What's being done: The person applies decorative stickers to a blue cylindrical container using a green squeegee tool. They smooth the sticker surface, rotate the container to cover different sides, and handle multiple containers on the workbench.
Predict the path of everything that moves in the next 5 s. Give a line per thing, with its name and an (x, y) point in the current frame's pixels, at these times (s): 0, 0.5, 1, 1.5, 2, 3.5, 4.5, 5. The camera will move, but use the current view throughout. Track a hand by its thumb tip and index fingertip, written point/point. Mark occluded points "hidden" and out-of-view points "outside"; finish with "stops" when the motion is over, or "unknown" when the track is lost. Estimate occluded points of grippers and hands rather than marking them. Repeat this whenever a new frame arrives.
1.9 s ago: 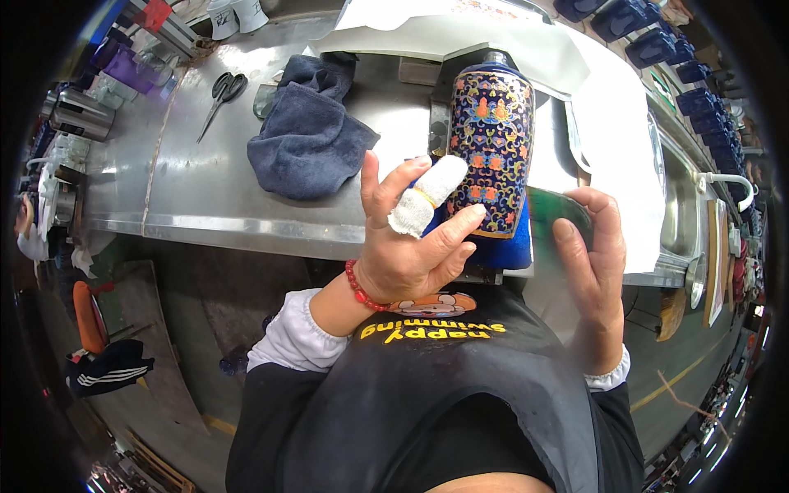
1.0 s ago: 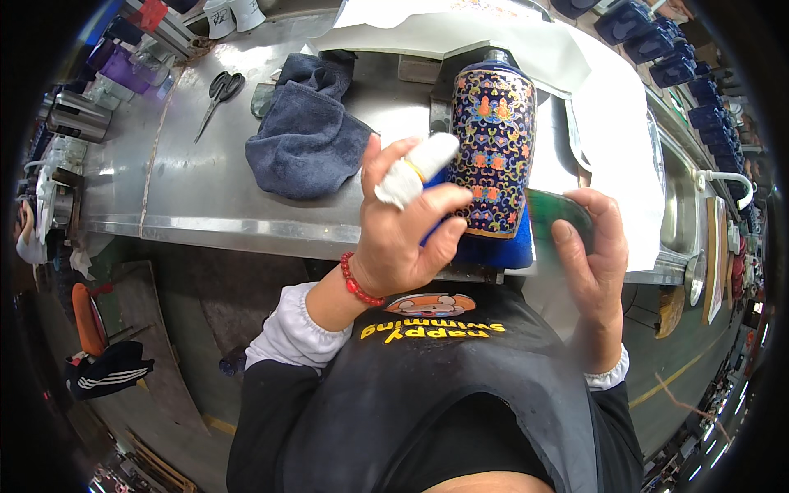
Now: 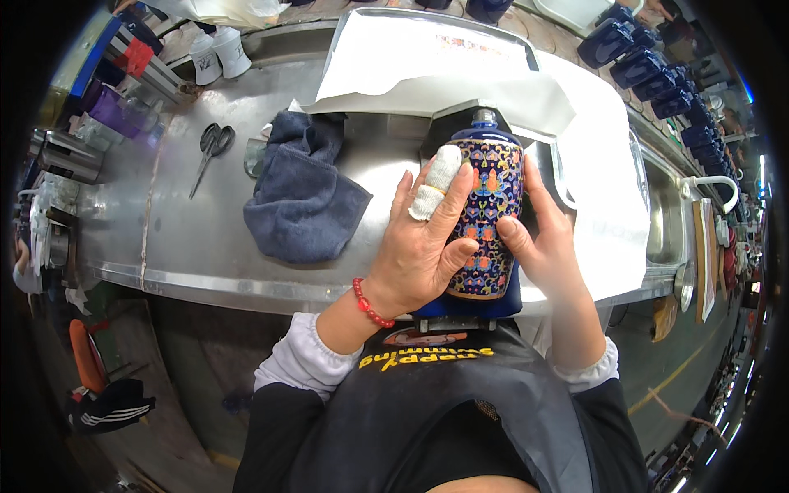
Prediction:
green squeegee card: hidden hidden hidden hidden hidden hidden (530, 263) (541, 275)
left hand: (484, 253)/(471, 168) (469, 244)/(454, 171) (472, 255)/(453, 174) (454, 262)/(445, 174) (465, 265)/(446, 174) (462, 262)/(446, 179) (461, 254)/(438, 175) (450, 286)/(454, 259)
right hand: (496, 220)/(526, 159) (483, 265)/(525, 177) (480, 269)/(525, 179) (485, 261)/(525, 178) (485, 264)/(524, 180) (492, 260)/(527, 184) (537, 258)/(536, 231) (548, 274)/(547, 241)

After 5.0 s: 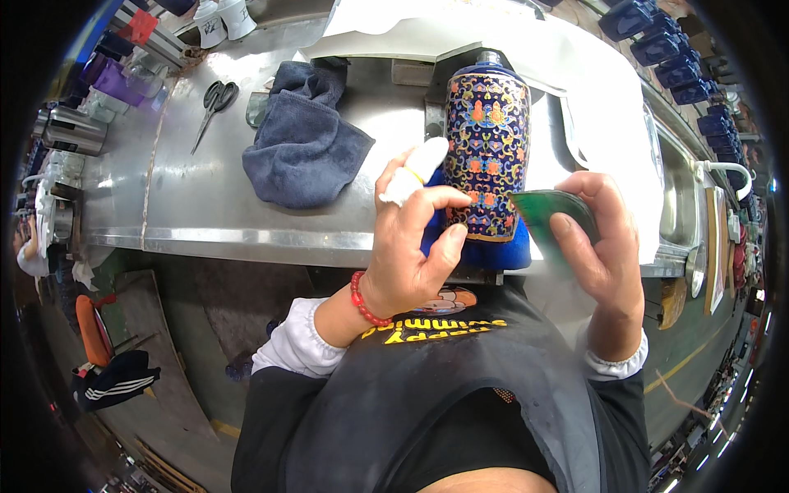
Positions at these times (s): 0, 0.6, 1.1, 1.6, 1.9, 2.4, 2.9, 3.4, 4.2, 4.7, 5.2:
green squeegee card: (551, 219) (556, 233) (439, 250) (414, 220) (414, 218) (414, 219) (417, 223) (418, 223) (417, 226) (410, 227) (590, 254)
left hand: (453, 229)/(457, 200) (471, 267)/(460, 220) (392, 256)/(410, 219) (388, 207)/(394, 191) (389, 206)/(395, 187) (389, 208)/(394, 190) (398, 210)/(401, 192) (400, 210)/(401, 194) (398, 214)/(399, 198) (386, 217)/(391, 198) (449, 247)/(456, 215)
right hand: (559, 218)/(557, 183) (571, 243)/(583, 211) (489, 286)/(492, 224) (574, 246)/(563, 180) (569, 242)/(557, 179) (572, 241)/(549, 184) (562, 243)/(549, 186) unknown

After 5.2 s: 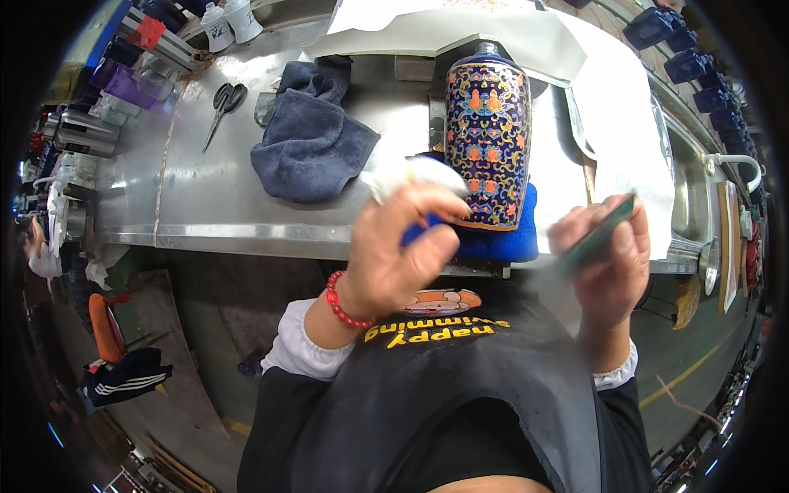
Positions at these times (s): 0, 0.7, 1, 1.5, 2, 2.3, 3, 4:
green squeegee card: (594, 239) (529, 237) (522, 235) (541, 226) (537, 223) (537, 223) (546, 221) hidden
left hand: (449, 234)/(456, 202) (447, 204)/(477, 196) (451, 197)/(471, 190) (484, 202)/(465, 154) (473, 193)/(457, 147) (479, 199)/(461, 148) (484, 205)/(456, 146) (474, 212)/(443, 136)
right hand: (631, 237)/(609, 212) (533, 228)/(528, 198) (526, 228)/(519, 196) (540, 220)/(538, 192) (536, 219)/(534, 189) (537, 218)/(535, 187) (545, 216)/(542, 182) (546, 234)/(531, 197)

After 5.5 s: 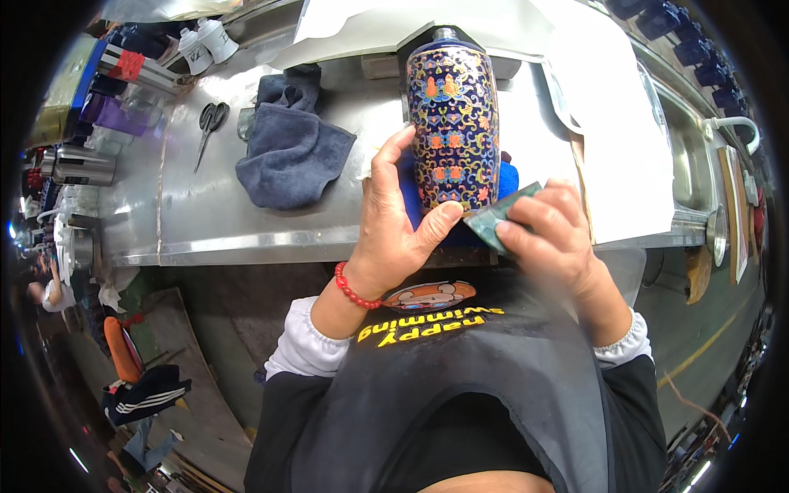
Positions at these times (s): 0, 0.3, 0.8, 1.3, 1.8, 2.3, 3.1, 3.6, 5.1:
green squeegee card: (501, 218) (531, 209) (507, 188) (535, 182) (540, 159) hidden hidden hidden hidden
left hand: (462, 208)/(409, 130) (457, 251)/(409, 160) (460, 268)/(450, 206) (470, 280)/(480, 224) (463, 123)/(465, 68) (458, 244)/(411, 138) (469, 230)/(436, 124) (484, 220)/(436, 96) (486, 157)/(434, 63)
right hand: (516, 235)/(510, 221) (518, 220)/(519, 194) (516, 201)/(514, 181) (524, 184)/(526, 167) (534, 167)/(535, 152) (520, 143)/(499, 90) (487, 175)/(473, 120) (491, 165)/(480, 103) unknown

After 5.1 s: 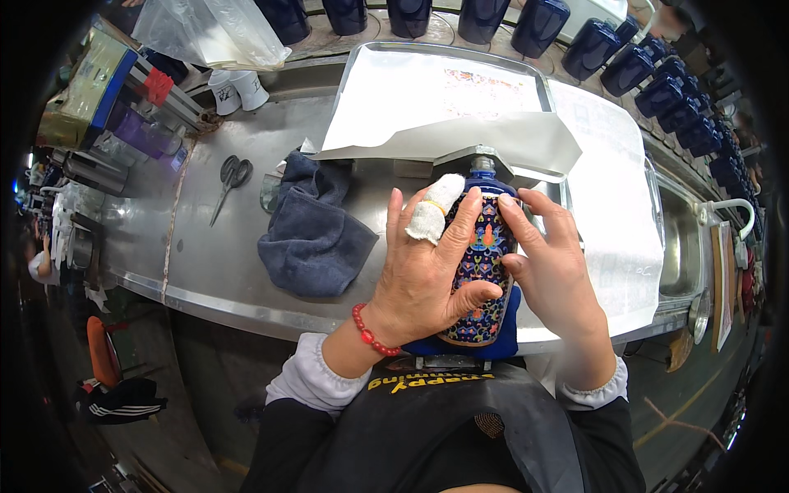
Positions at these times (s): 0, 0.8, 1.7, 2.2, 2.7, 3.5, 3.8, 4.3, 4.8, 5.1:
left hand: (501, 300)/(470, 195) (498, 289)/(471, 199) (510, 318)/(463, 193) (504, 321)/(455, 196) (488, 315)/(450, 203) (486, 302)/(460, 208) (483, 309)/(457, 203) (487, 328)/(493, 245) (482, 318)/(496, 252) (486, 259)/(493, 194)

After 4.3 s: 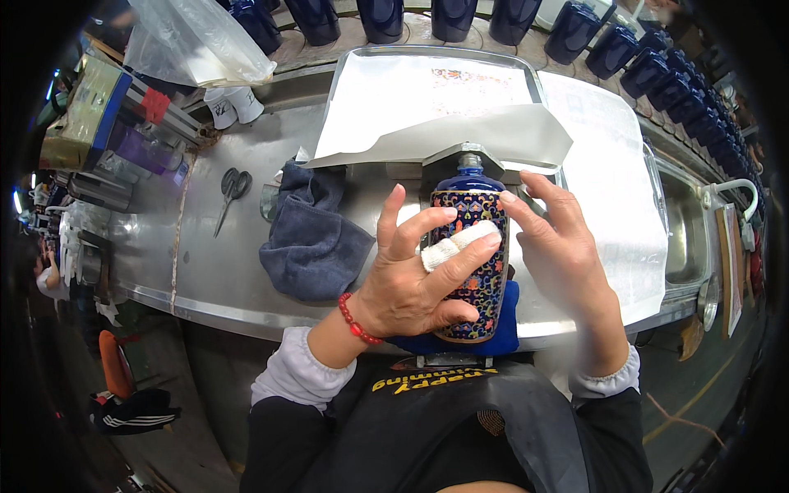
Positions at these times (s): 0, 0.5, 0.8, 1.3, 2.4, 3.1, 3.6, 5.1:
blue bottle with ornate floral decal: (469, 256) (469, 256) (470, 257) (468, 257) (469, 257) (454, 245) (446, 247) (530, 278)
green squeegee card: (525, 227) (525, 227) (525, 227) (525, 227) (525, 227) (525, 227) hidden (677, 316)
left hand: (480, 324)/(484, 241) (475, 314)/(487, 248) (475, 255)/(481, 190) (454, 248)/(450, 197) (429, 318)/(400, 236) (429, 323)/(401, 267) (418, 326)/(388, 269) (658, 304)/(651, 294)
right hand: (525, 236)/(504, 196) (523, 263)/(502, 238) (531, 256)/(511, 228) (520, 241)/(497, 195) (514, 307)/(526, 276) (501, 301)/(507, 279) (506, 310)/(511, 300) (666, 301)/(662, 287)

